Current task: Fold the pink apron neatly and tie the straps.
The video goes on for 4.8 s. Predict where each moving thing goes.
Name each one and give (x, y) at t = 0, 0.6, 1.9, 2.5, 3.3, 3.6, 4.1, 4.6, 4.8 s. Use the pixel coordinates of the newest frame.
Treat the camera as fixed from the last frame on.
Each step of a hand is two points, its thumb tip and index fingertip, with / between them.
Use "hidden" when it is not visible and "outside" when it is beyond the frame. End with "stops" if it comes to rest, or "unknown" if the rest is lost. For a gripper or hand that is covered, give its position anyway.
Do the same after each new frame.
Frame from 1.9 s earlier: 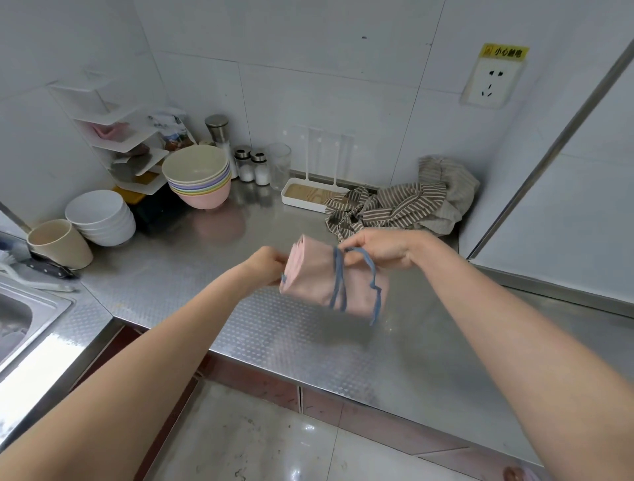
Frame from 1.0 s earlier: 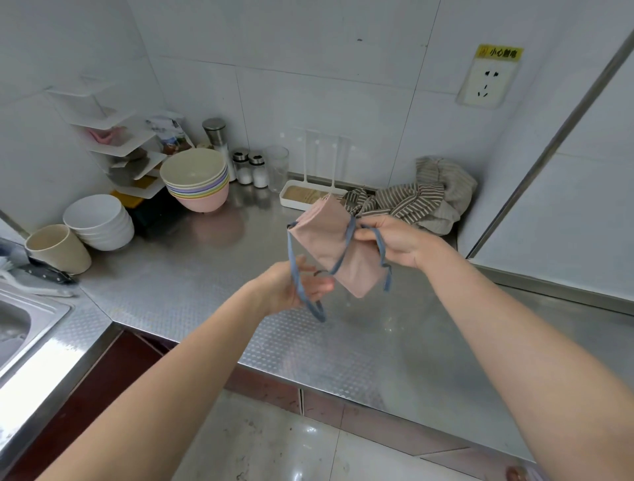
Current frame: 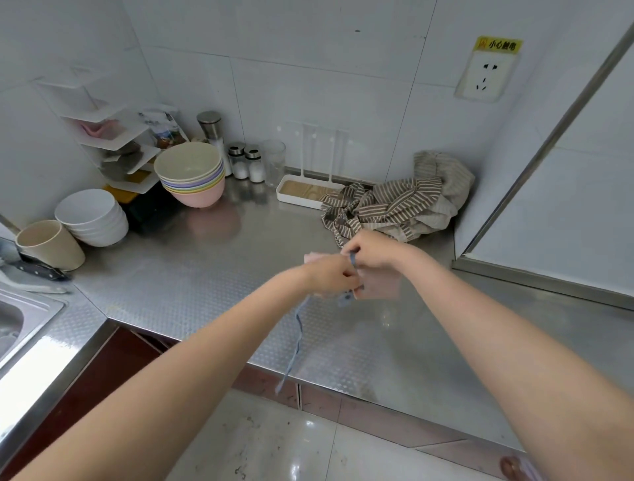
pink apron with blue straps: (359, 278) (329, 288) (337, 330) (350, 336) (354, 331) (356, 333) (360, 327) stops
left hand: (358, 276)/(356, 293) (311, 266)/(320, 270) (347, 320)/(351, 323) (375, 296)/(365, 304) (369, 269)/(364, 292) (369, 302)/(365, 301) (367, 290)/(365, 293) (360, 285)/(355, 282) (352, 277)/(349, 280)
right hand: (354, 260)/(346, 271) (338, 277)/(334, 280) (346, 301)/(341, 307) (375, 309)/(362, 300) (362, 285)/(359, 285) (378, 304)/(372, 296) (375, 289)/(373, 288) (373, 291)/(373, 289) (379, 295)/(378, 295)

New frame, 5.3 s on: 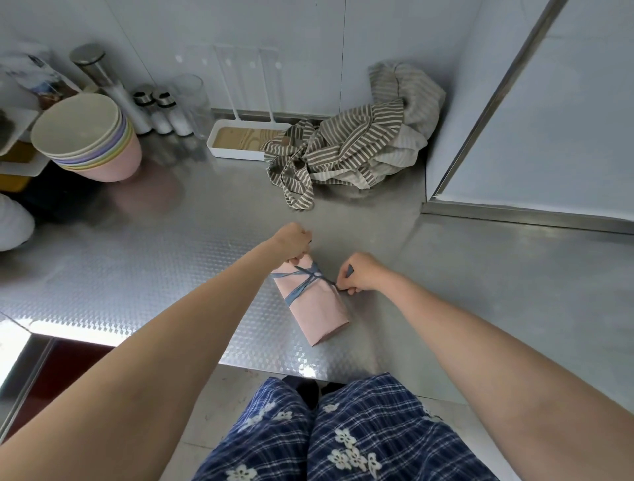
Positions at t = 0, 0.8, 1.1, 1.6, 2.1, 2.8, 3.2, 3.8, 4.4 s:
pink apron with blue straps: (311, 300) (328, 283) (331, 280) (337, 276) (343, 275) (341, 269) (335, 285) (328, 293) (331, 292)
left hand: (306, 233)/(308, 244) (313, 231)/(314, 235) (324, 226)/(323, 238) (324, 248)/(327, 248) (325, 228)/(324, 230) (321, 214)/(320, 218) (328, 221)/(327, 228) (328, 243)/(329, 249) (328, 233)/(332, 246)
right hand: (341, 286)/(338, 289) (314, 252)/(311, 247) (319, 239)/(311, 241) (337, 240)/(329, 231) (358, 233)/(346, 238) (354, 232)/(349, 232) (338, 236)/(333, 233) (338, 235)/(333, 236) (341, 240)/(335, 243)

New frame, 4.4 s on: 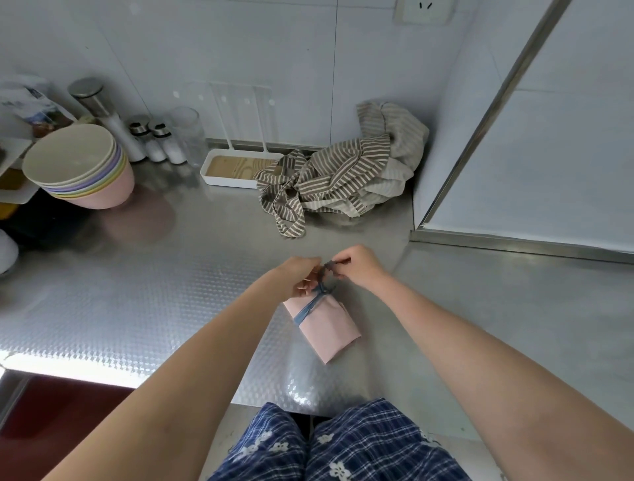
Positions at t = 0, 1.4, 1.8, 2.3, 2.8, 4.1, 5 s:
pink apron with blue straps: (323, 321) (328, 313) (327, 313) (326, 312) (328, 314) (326, 313) (336, 314)
left hand: (319, 262)/(324, 275) (330, 253)/(325, 259) (329, 259)/(332, 263) (327, 261)/(329, 265) (324, 271)/(327, 281) (306, 257)/(312, 259) (317, 298)/(326, 282)
right hand: (333, 269)/(327, 271) (333, 257)/(331, 259) (334, 253)/(331, 254) (333, 255)/(333, 254) (335, 261)/(334, 260) (328, 271)/(335, 265) (344, 270)/(345, 270)

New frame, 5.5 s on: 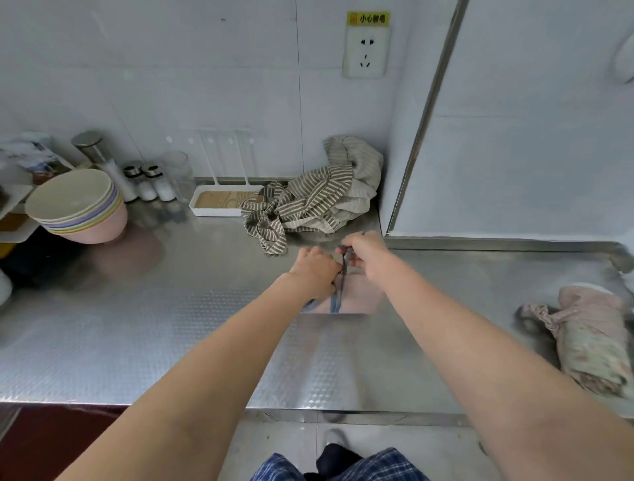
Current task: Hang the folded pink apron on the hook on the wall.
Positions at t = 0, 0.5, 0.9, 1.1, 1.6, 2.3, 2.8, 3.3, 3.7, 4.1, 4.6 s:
pink apron with blue straps: (345, 290) (462, 214) outside outside outside outside outside outside outside outside outside
left hand: (334, 279)/(332, 269) (454, 208)/(453, 194) outside outside unknown
right hand: (343, 244)/(343, 242) (503, 158)/(512, 136) outside outside unknown

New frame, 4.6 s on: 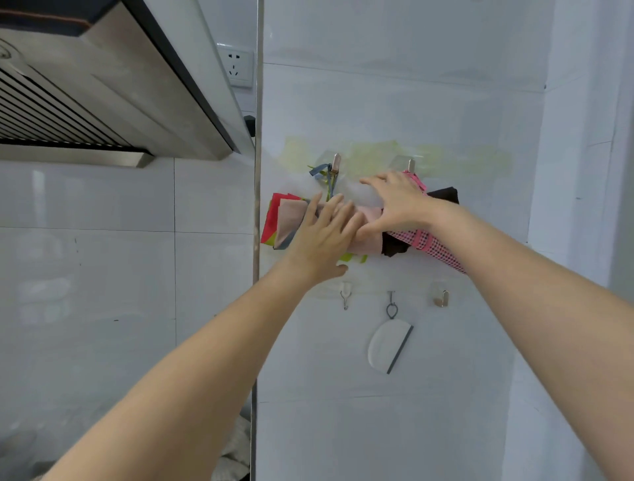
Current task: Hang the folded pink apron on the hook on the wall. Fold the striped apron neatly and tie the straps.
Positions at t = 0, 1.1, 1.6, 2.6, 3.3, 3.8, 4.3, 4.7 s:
pink apron with blue straps: (332, 226) (357, 216) stops
brown and white striped apron: (236, 452) (236, 452) (201, 475) (166, 419) outside outside outside outside
left hand: (334, 272)/(347, 216) (158, 467)/(187, 425) outside (37, 480)/(64, 427) outside outside outside outside/(4, 480)
right hand: (352, 233)/(360, 173) (184, 456)/(182, 429) outside (107, 296)/(102, 296) (61, 432)/(75, 426) outside outside outside

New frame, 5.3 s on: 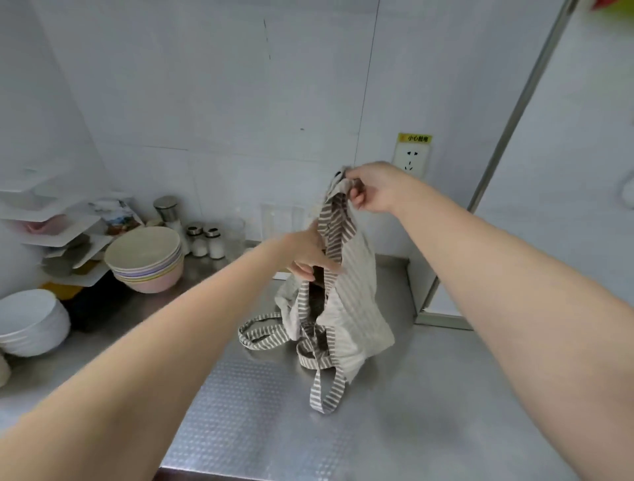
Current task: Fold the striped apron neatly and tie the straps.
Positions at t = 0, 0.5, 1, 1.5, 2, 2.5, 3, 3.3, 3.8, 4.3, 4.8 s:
brown and white striped apron: (335, 293) (344, 273) (319, 299) (338, 298) (329, 299) (305, 307) (318, 309) (308, 332) (306, 319) (330, 304) (315, 272)
left hand: (344, 268)/(322, 230) (304, 204)/(309, 203) (314, 157)/(316, 177) (297, 245)/(297, 250) (297, 194)/(292, 197) (283, 186)/(273, 191) (327, 196)/(336, 230) (313, 214)/(310, 239) (267, 208)/(265, 217) (313, 226)/(318, 228) (280, 141)/(289, 139)
right hand: (345, 180)/(343, 179) (398, 166)/(398, 164) (332, 212)/(340, 215) (328, 150)/(328, 159) (326, 207)/(340, 167) (357, 213)/(355, 212) (348, 63)/(339, 56) (323, 221)/(326, 218) (309, 277)/(317, 271) (317, 233)/(344, 222) (355, 254)/(359, 250)

